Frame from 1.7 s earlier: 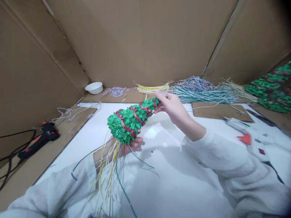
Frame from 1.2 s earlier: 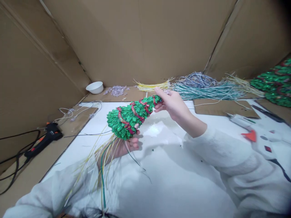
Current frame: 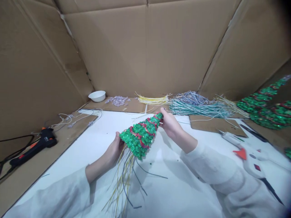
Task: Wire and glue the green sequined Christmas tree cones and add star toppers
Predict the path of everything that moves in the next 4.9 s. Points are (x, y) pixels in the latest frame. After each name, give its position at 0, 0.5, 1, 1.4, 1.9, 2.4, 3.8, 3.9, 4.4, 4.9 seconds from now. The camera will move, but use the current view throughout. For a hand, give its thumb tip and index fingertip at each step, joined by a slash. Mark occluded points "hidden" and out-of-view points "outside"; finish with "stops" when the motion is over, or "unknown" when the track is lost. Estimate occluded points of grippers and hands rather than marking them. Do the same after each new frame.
green sequined Christmas tree cone with dangling wires: (141, 134) (144, 136) (143, 136) (143, 136) (143, 135) (142, 140) (139, 150) (139, 150) (141, 149) (142, 148)
thin yellow wire with LED tip: hidden (152, 109) (152, 109) (149, 111) (154, 102) (161, 92) hidden hidden (168, 100) (152, 133)
left hand: (119, 130)/(133, 131) (124, 139)/(133, 134) (115, 137)/(117, 144) (129, 140)/(135, 146) (136, 140)/(139, 136) (133, 144)/(136, 141) (138, 150)/(136, 156) stops
right hand: (161, 108)/(157, 114) (161, 110)/(157, 114) (161, 111)/(157, 114) (162, 111)/(158, 114) (163, 108)/(158, 115) (176, 99)/(176, 94) unknown

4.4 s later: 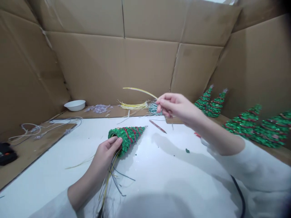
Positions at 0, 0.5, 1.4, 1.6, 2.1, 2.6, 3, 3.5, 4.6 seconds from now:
thin yellow wire with LED tip: (142, 91) (135, 121) (135, 133) (136, 135) (137, 139) (137, 140) stops
left hand: (126, 139)/(125, 144) (124, 139)/(123, 144) (126, 140)/(124, 148) (126, 141)/(124, 150) (127, 143)/(124, 151) (130, 146)/(129, 152) (131, 145)/(129, 152) (132, 146)/(130, 153) (134, 148)/(133, 147)
right hand: (158, 102)/(157, 106) (145, 127)/(139, 129) (144, 133)/(141, 137) (141, 134)/(145, 140) (145, 138)/(141, 141) (143, 138)/(142, 142) (140, 142)/(139, 144) (140, 142)/(140, 145) (142, 141)/(142, 144)

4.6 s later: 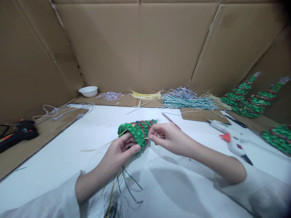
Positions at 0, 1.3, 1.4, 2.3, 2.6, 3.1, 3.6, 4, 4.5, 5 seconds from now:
left hand: (141, 145)/(140, 144) (141, 145)/(138, 146) (140, 145)/(137, 148) (140, 146)/(132, 152) (140, 145)/(132, 151) (141, 146)/(134, 152) (141, 146)/(131, 152) (141, 146)/(133, 152) (141, 146)/(137, 149) (141, 147)/(133, 152)
right hand: (151, 137)/(150, 142) (157, 131)/(160, 139) (156, 132)/(161, 139) (157, 132)/(165, 140) (155, 133)/(163, 140) (156, 134)/(161, 142) (151, 136)/(153, 142) (157, 131)/(162, 140) (157, 132)/(162, 139) (154, 134)/(160, 140)

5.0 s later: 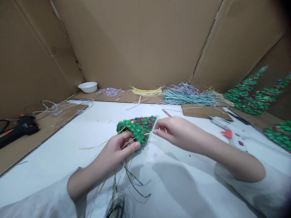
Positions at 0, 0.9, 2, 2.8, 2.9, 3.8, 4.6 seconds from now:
left hand: (140, 143)/(132, 148) (141, 143)/(137, 146) (141, 143)/(137, 145) (140, 143)/(138, 144) (140, 143)/(137, 145) (141, 143)/(142, 139) (141, 143)/(141, 142)
right hand: (154, 130)/(160, 136) (158, 131)/(156, 136) (156, 132)/(157, 137) (152, 134)/(156, 137) (154, 134)/(158, 137) (152, 135)/(154, 136) (148, 135)/(150, 136)

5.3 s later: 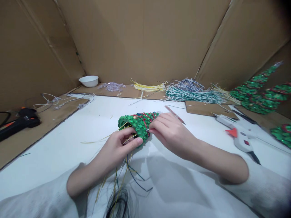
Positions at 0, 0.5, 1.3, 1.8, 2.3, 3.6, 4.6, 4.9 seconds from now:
left hand: (143, 139)/(136, 145) (145, 140)/(136, 142) (144, 141)/(142, 138) (144, 142)/(142, 138) (144, 143)/(138, 140) (144, 142)/(144, 134) stops

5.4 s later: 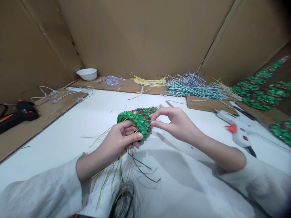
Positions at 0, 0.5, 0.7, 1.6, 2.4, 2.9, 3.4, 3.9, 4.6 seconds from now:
green sequined Christmas tree cone with dangling wires: (138, 121) (137, 121) (138, 121) (139, 122) (140, 120) (141, 120) (140, 121) (139, 122) (145, 124)
left hand: (145, 137)/(144, 128) (144, 139)/(146, 128) (144, 139)/(146, 127) (147, 142)/(147, 132) (145, 137)/(143, 132) (143, 131)/(139, 139) (145, 130)/(141, 138) (139, 137)/(139, 139) (138, 133)/(149, 125)
right hand: (151, 123)/(154, 125) (150, 125)/(154, 123) (150, 126)/(155, 123) (150, 127)/(156, 126) (146, 137)/(153, 130) (143, 135)/(152, 130) (145, 133)/(152, 130) (146, 133)/(155, 125) (143, 150)/(143, 152)

